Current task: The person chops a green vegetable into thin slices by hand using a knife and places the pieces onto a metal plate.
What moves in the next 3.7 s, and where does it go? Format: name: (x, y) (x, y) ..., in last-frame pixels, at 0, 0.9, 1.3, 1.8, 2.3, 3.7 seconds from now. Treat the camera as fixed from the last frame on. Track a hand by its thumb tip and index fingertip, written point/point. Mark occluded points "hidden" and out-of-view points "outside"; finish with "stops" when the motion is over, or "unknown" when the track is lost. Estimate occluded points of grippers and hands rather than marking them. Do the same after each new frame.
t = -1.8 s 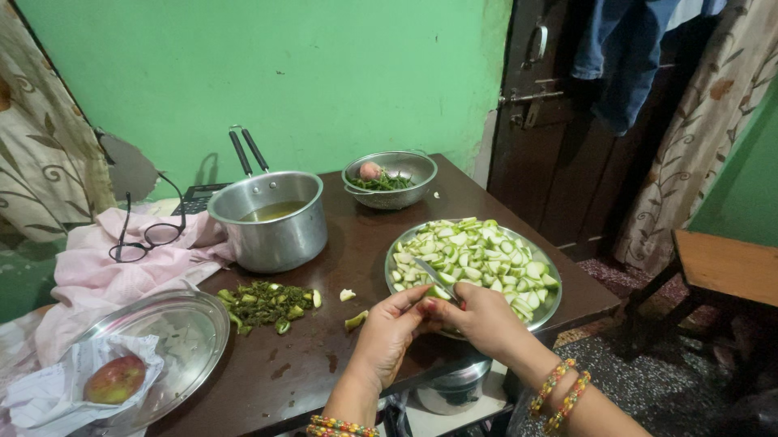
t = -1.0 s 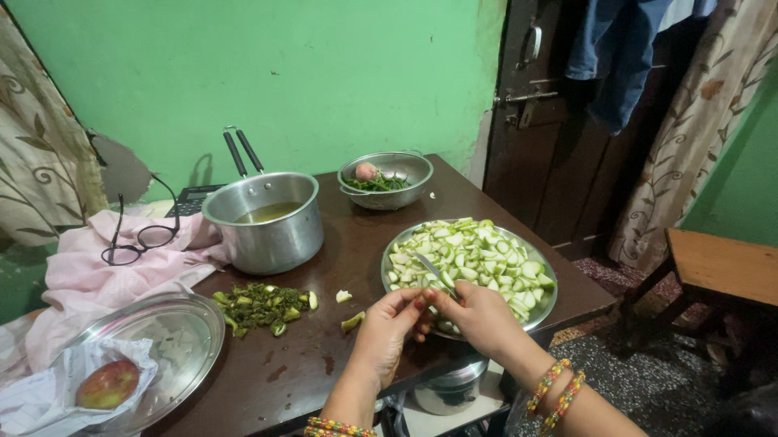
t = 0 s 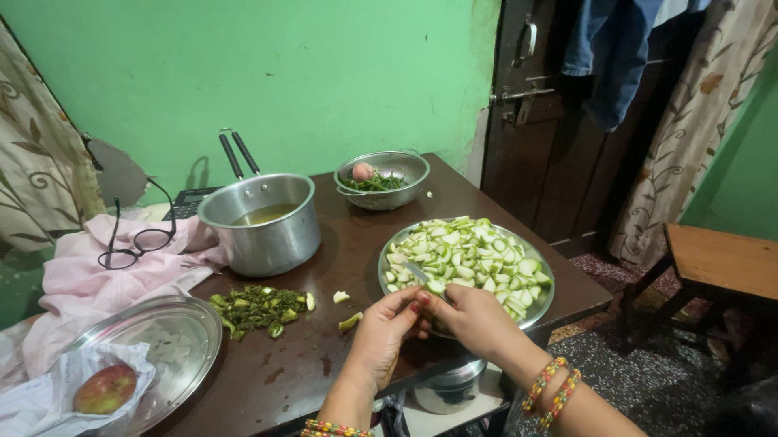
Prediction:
small knife with red handle: (422, 276) (421, 282) (417, 286) (432, 277) (485, 256) (552, 277)
left hand: (419, 303)/(428, 291) (420, 305)/(430, 299) (418, 305)/(429, 298) (411, 297)/(413, 296) (419, 298)/(418, 300) (387, 286)/(383, 277)
right hand: (426, 299)/(451, 315) (426, 301)/(442, 313) (423, 298)/(438, 319) (435, 290)/(449, 316) (481, 266)/(498, 288) (548, 292)/(565, 299)

